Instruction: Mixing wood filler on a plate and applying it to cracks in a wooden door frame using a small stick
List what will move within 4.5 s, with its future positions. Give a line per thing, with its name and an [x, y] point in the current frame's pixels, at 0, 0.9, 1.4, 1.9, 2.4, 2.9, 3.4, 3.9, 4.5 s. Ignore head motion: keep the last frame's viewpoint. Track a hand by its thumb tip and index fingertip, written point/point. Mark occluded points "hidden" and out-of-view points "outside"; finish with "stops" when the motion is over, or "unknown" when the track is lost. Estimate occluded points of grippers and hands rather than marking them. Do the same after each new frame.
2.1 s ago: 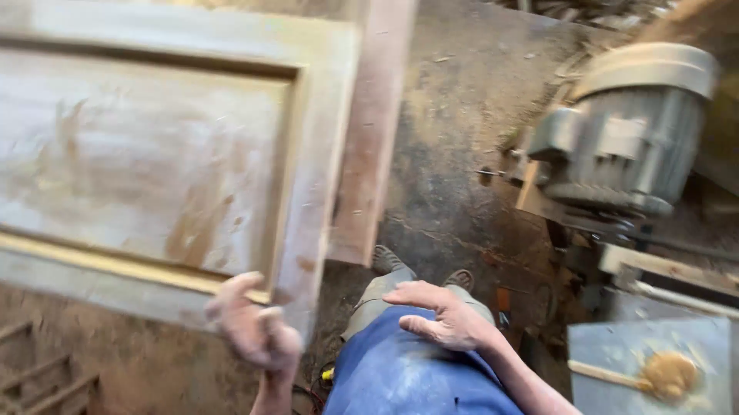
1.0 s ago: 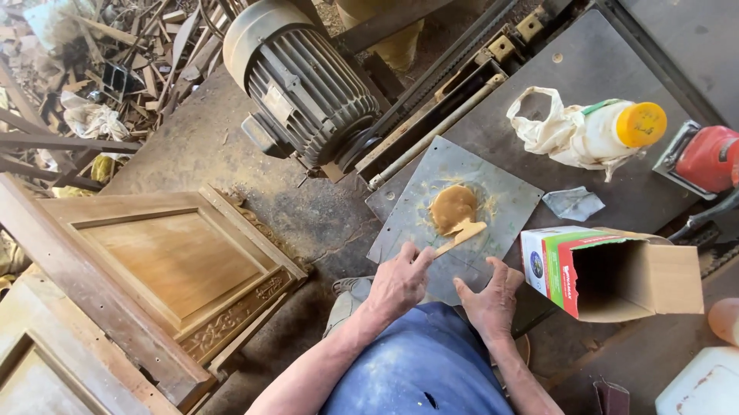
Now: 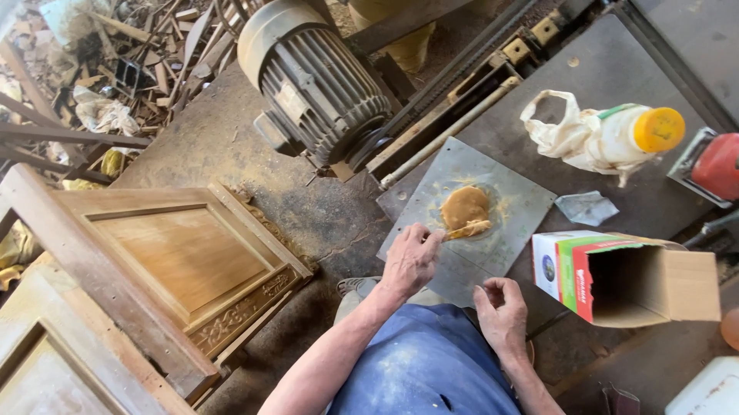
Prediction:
small flat wooden stick: [460, 233] [149, 379] [155, 371] [174, 386] [168, 370] [160, 346] [143, 343] [193, 368] [150, 321]
left hand: [431, 248]/[442, 238] [162, 398]/[152, 395] [163, 389]/[154, 386] [185, 407]/[176, 404] [181, 386]/[173, 387] [172, 361]/[171, 360] [155, 353]/[150, 356] [204, 369]/[195, 376] [160, 317]/[157, 325]
right hand: [478, 289]/[485, 287] [221, 289]/[221, 289] [169, 246]/[168, 246] [153, 263]/[153, 264] [157, 269]/[157, 269] [158, 267]/[157, 266] [157, 264]/[155, 263] [145, 256]/[146, 256] [132, 248]/[135, 249]

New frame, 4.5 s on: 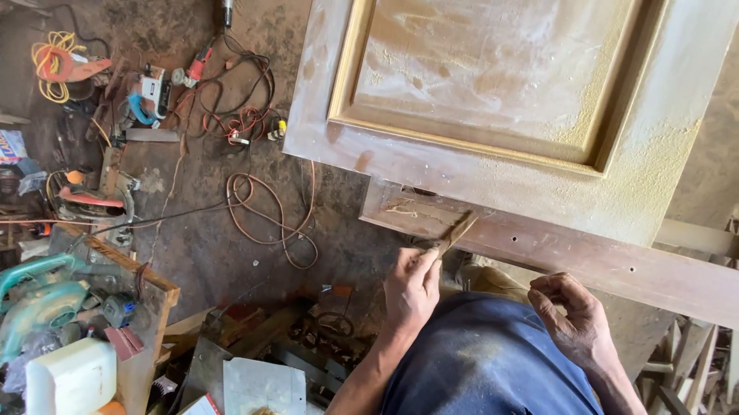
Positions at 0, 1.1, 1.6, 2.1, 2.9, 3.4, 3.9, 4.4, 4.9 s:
small flat wooden stick: [453, 237] [272, 320] outside outside outside outside [344, 331] [737, 339] outside
left hand: [437, 261]/[435, 251] [279, 345]/[269, 338] outside outside outside outside [337, 355]/[336, 342] [672, 325]/[698, 319] [736, 325]/outside
right hand: [533, 296]/[532, 291] [450, 316]/[437, 309] [292, 379]/[291, 346] [304, 374]/[308, 359] [316, 382]/[317, 373] [368, 379]/[358, 371] [418, 383]/[409, 372] [559, 380]/[535, 363] [702, 413]/[664, 392]

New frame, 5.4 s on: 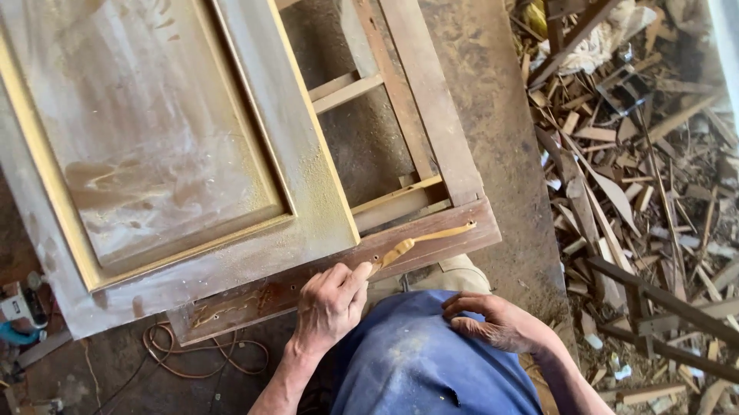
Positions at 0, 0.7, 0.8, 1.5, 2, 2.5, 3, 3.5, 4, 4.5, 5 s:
small flat wooden stick: [387, 259] [426, 254] [437, 250] [409, 264] [435, 262] [460, 253] [458, 255] [465, 246] [417, 262] [373, 285] [411, 270]
left hand: [358, 277]/[369, 267] [413, 287]/[415, 267] [424, 285]/[425, 263] [413, 301]/[404, 281] [451, 294]/[438, 280] [475, 287]/[457, 273] [471, 285]/[453, 275] [481, 281]/[466, 267] [441, 295]/[422, 285] [400, 310]/[382, 303] [430, 303]/[412, 292]
right hand: [450, 323]/[441, 319] [529, 285]/[518, 285] [532, 283]/[521, 283] [545, 256]/[528, 258] [576, 212]/[560, 216] [577, 212]/[562, 214] [569, 212]/[555, 216] [565, 210]/[553, 212] [563, 205]/[550, 210] [560, 201]/[547, 206] [557, 203]/[544, 208]

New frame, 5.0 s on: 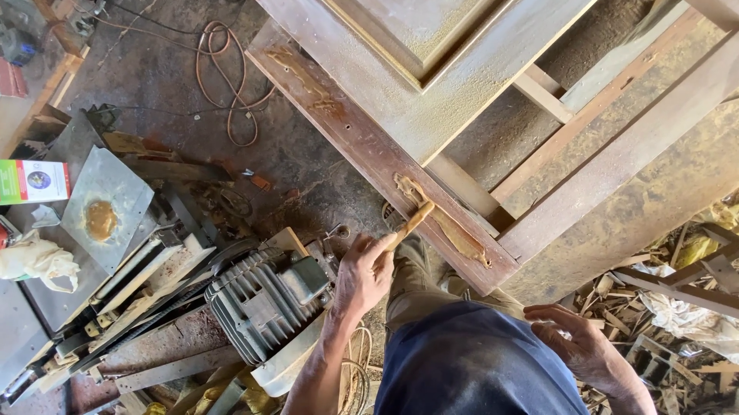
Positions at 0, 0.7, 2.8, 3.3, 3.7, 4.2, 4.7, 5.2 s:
small flat wooden stick: [410, 225] [403, 215] [158, 211] [112, 264] [125, 251] [113, 258] [100, 259] [265, 169]
left hand: [388, 254]/[392, 234] [386, 238]/[388, 218] [158, 238]/[151, 225] [127, 283]/[115, 274] [138, 269]/[127, 260] [120, 264]/[117, 260] [131, 272]/[125, 263] [240, 188]/[252, 177]
right hand: [535, 329]/[522, 320] [537, 329]/[524, 320] [414, 305]/[400, 287] [174, 231]/[173, 223] [145, 205]/[154, 188] [161, 224]/[168, 214] [220, 268]/[217, 260] [267, 281]/[268, 267]

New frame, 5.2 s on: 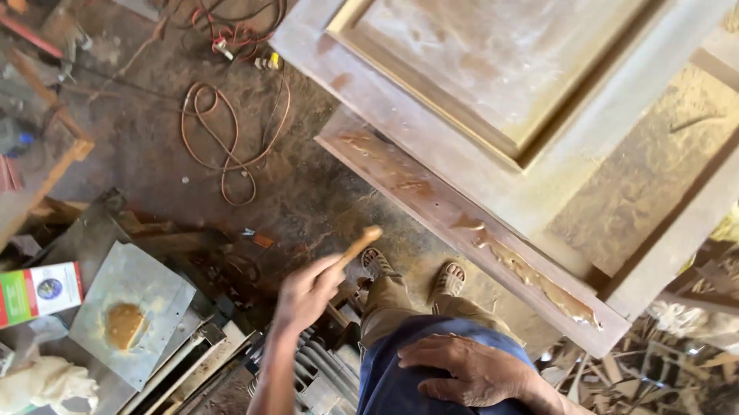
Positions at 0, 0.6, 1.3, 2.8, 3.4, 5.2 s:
small flat wooden stick: [354, 249] [426, 209] [423, 224] [547, 316] [580, 341] [466, 248]
left hand: [332, 274]/[339, 259] [387, 206]/[406, 200] [402, 252]/[409, 234] [525, 344]/[535, 324] [559, 361]/[567, 342] [449, 272]/[454, 251]
right hand: [419, 387]/[400, 366] [439, 359]/[419, 336] [479, 380]/[456, 355] outside outside outside

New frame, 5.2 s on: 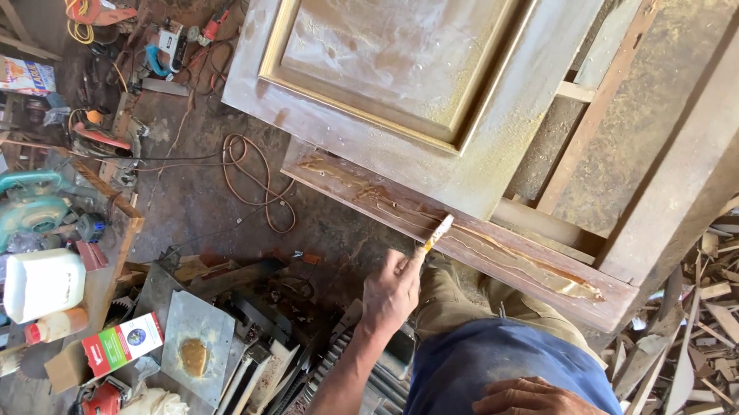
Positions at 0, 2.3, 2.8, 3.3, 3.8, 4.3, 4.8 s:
small flat wooden stick: [432, 240] [338, 202] [383, 231] [350, 231] [217, 318] [199, 389] [214, 381]
left hand: [420, 267]/[419, 246] [331, 230]/[327, 211] [369, 256]/[369, 244] [337, 260]/[342, 259] [221, 336]/[232, 326] [221, 392]/[213, 394] [230, 389]/[223, 390]
right hand: outside/[482, 413] [359, 357]/[352, 352] [382, 373]/[371, 363] [412, 379]/[400, 371] [340, 358]/[340, 353] [241, 325]/[246, 310] [218, 322]/[228, 321]

